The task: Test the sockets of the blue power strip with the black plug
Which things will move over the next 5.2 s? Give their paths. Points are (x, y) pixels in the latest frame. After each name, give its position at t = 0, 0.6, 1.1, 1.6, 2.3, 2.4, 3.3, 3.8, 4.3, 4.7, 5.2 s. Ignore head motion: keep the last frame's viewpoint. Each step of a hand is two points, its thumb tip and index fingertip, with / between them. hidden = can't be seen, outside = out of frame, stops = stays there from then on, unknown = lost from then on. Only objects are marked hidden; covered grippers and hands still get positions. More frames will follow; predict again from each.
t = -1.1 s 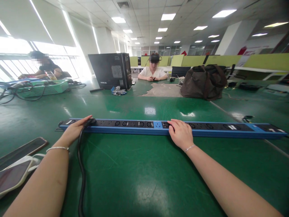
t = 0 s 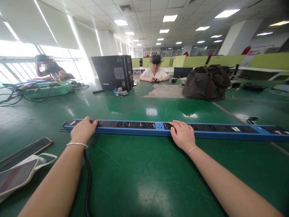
black plug with thick cable: (94, 122) (73, 108) (90, 117) (94, 121) (95, 122) (95, 122) (113, 120) (125, 120) (131, 122) (132, 122) (135, 123)
left hand: (98, 120)/(92, 124) (72, 105)/(66, 109) (92, 115)/(85, 120) (96, 119)/(90, 122) stops

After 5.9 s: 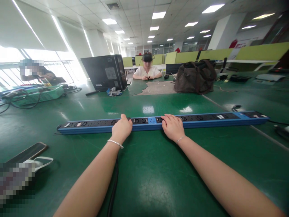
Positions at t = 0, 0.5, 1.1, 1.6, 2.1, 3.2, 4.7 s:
black plug with thick cable: (129, 121) (127, 121) (126, 122) (126, 123) (126, 122) (158, 116) (153, 121)
left hand: (130, 120)/(125, 120) (123, 121)/(124, 119) stops
right hand: (163, 121)/(161, 118) (148, 125)/(144, 120) (126, 124)/(123, 118) (127, 124)/(123, 118) (129, 122)/(125, 117) (155, 117)/(155, 112) (153, 123)/(150, 118)

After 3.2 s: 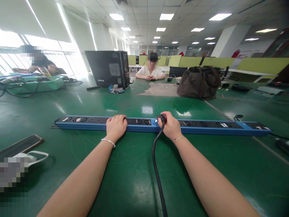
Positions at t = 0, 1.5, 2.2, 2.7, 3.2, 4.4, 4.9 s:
black plug with thick cable: (162, 119) (156, 123) (156, 123) (155, 123) (156, 123) (184, 118) (182, 120)
left hand: (125, 120)/(127, 118) (125, 120)/(127, 118) (134, 122)/(133, 118) (139, 126)/(136, 118) unknown
right hand: (159, 119)/(159, 114) (156, 125)/(154, 119) (156, 126)/(154, 119) (155, 124)/(153, 120) (155, 123)/(152, 117) (185, 119)/(182, 115) (183, 121)/(179, 116)

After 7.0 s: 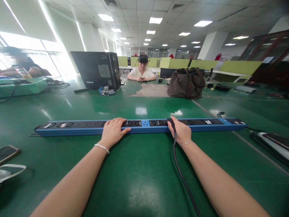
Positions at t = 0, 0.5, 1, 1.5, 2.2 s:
black plug with thick cable: (171, 121) (177, 117) (201, 114) (201, 120) (200, 121)
right hand: (170, 123)/(171, 117) (179, 118)/(180, 113) (202, 115)/(204, 114) (201, 121)/(202, 119) (200, 122)/(200, 117)

